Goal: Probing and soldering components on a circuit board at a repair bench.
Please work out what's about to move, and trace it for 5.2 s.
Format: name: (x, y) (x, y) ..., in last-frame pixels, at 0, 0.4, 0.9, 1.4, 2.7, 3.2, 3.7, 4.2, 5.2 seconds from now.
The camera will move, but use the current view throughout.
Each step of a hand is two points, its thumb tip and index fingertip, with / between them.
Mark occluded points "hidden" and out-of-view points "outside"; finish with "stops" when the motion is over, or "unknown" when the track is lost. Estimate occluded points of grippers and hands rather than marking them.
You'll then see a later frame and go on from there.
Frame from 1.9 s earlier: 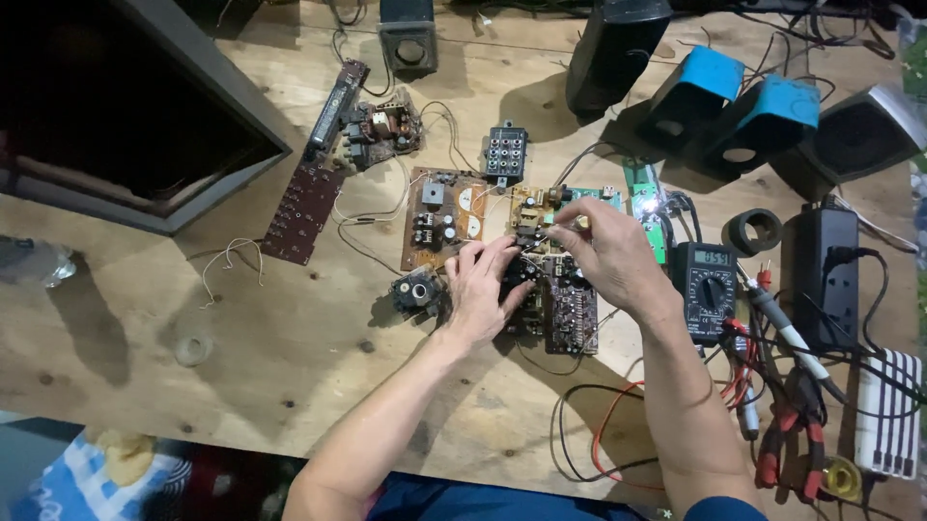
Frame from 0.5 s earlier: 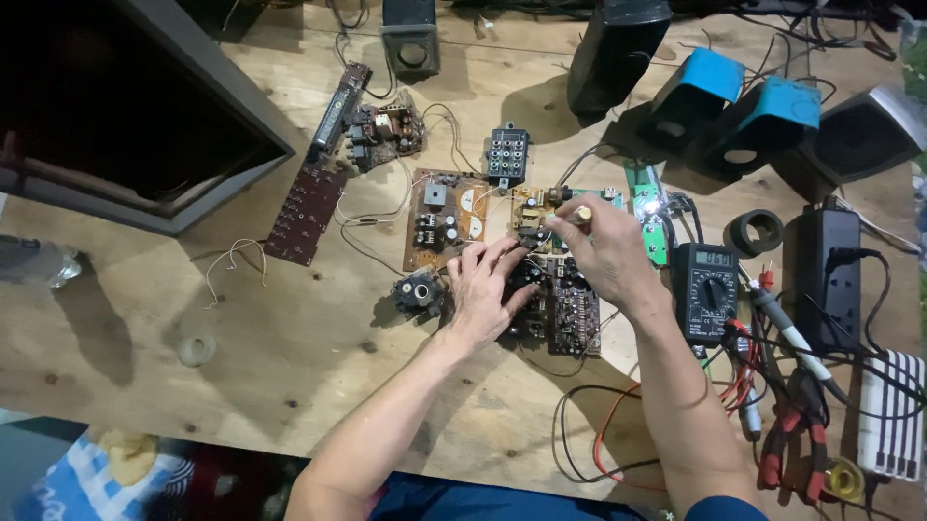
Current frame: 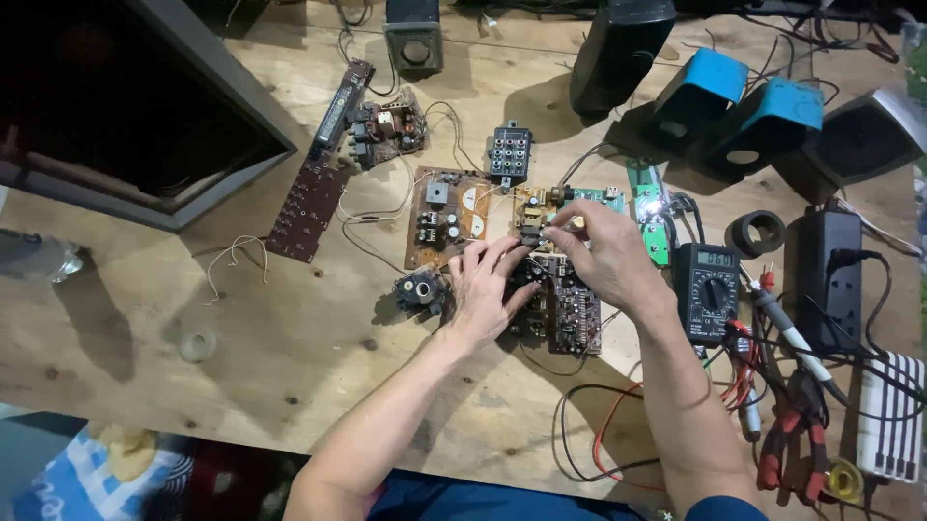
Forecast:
small screwdriver with brass end cap: (550, 236) (547, 242) (565, 232) (567, 229) (561, 238) (557, 246) (561, 231) (571, 227) hidden
left hand: (539, 285)/(529, 250) (540, 286)/(529, 250) (539, 284)/(528, 250) (538, 284)/(528, 249) (540, 286)/(525, 253) (541, 286)/(525, 255) (542, 284)/(527, 254) (547, 295)/(524, 252) (536, 233)/(527, 213)
right hand: (548, 229)/(552, 221) (543, 233)/(548, 227) (571, 229)/(568, 216) (572, 224)/(572, 212) (563, 235)/(560, 229) (558, 243)/(556, 238) (560, 221)/(560, 216) (570, 221)/(570, 213) unknown

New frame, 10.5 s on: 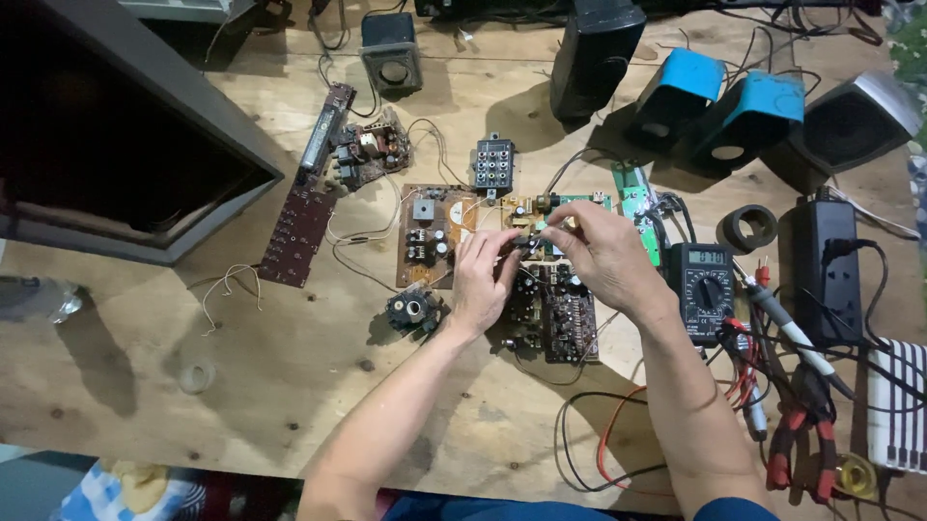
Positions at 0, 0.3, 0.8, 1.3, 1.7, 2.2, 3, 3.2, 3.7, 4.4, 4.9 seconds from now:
small screwdriver with brass end cap: (546, 232) (540, 234) (545, 227) (549, 224) (546, 225) (585, 495) (578, 512) (565, 379) (550, 225) (543, 227) (553, 223)
right hand: (548, 229)/(548, 220) (543, 229)/(541, 226) (548, 225)/(550, 219) (556, 220)/(555, 212) (552, 222)/(553, 215) outside outside (658, 414)/(641, 422) (553, 219)/(551, 209) (544, 222)/(540, 218) (558, 215)/(555, 210)

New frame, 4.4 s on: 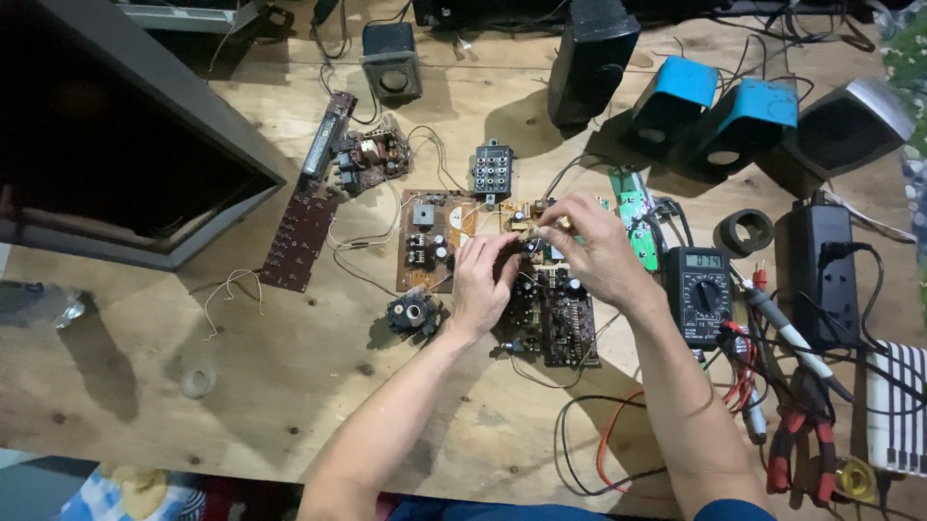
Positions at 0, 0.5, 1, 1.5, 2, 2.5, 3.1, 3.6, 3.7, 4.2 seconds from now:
left hand: (519, 256)/(518, 236) (520, 257)/(519, 236) (520, 255)/(519, 236) (520, 256)/(519, 236) (520, 256)/(519, 236) (519, 256)/(518, 237) (521, 256)/(519, 235) (521, 255)/(520, 235) (521, 256)/(519, 236) (515, 262)/(509, 252)
right hand: (542, 227)/(539, 222) (556, 220)/(553, 215) (555, 222)/(554, 215) (551, 231)/(549, 225) (540, 238)/(535, 233) (535, 240)/(533, 237) (558, 230)/(551, 223) (550, 240)/(547, 231) (549, 240)/(546, 231) (563, 229)/(558, 220)

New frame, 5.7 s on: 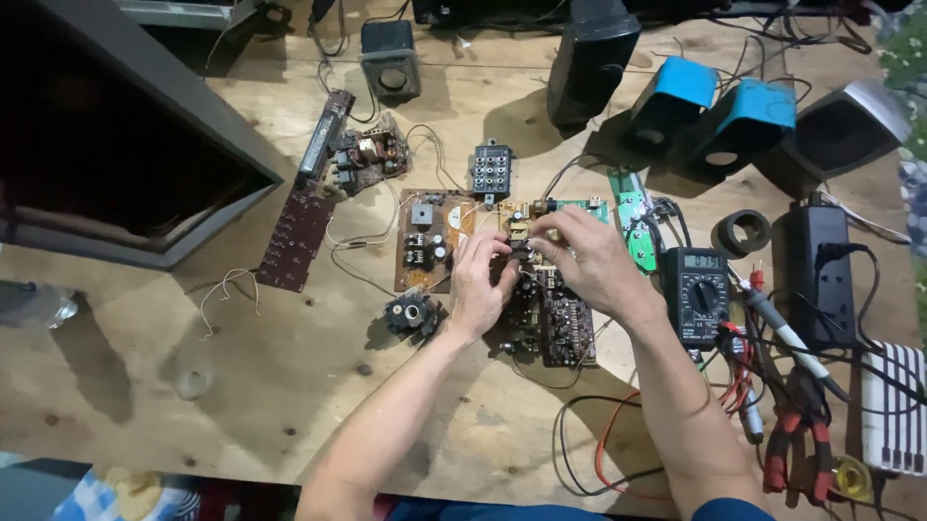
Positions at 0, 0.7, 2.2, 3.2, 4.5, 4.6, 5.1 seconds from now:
small screwdriver with brass end cap: (533, 243) (557, 217) (557, 218) (544, 218) stops
right hand: (534, 238)/(534, 232) (559, 208)/(558, 205) (557, 211)/(557, 205) (544, 210)/(545, 202) stops

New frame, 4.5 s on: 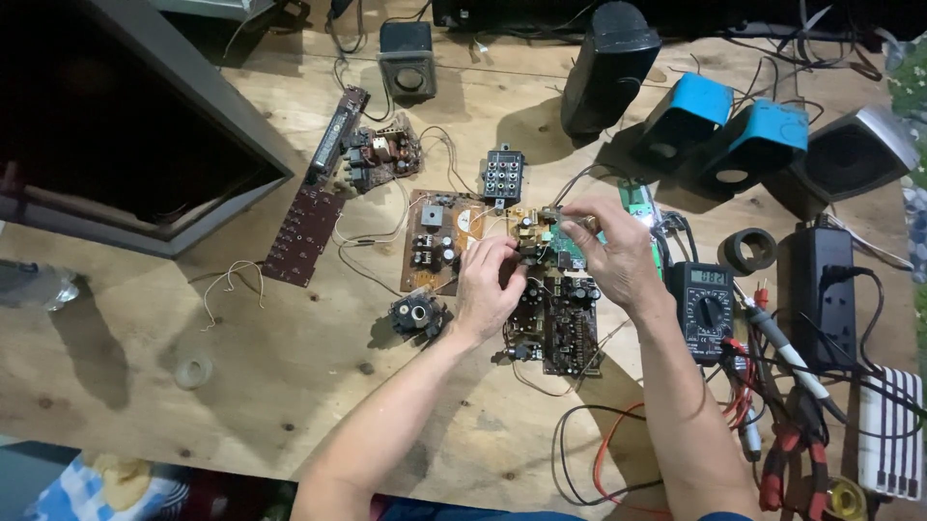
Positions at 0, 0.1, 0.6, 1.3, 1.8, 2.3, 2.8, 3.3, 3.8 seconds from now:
right hand: (558, 220)/(558, 209) (559, 221)/(557, 209) (557, 223)/(556, 209) (549, 239)/(546, 226) (574, 220)/(569, 205) (557, 237)/(554, 221) (559, 236)/(556, 219) (558, 234)/(554, 219) (552, 235)/(548, 222)

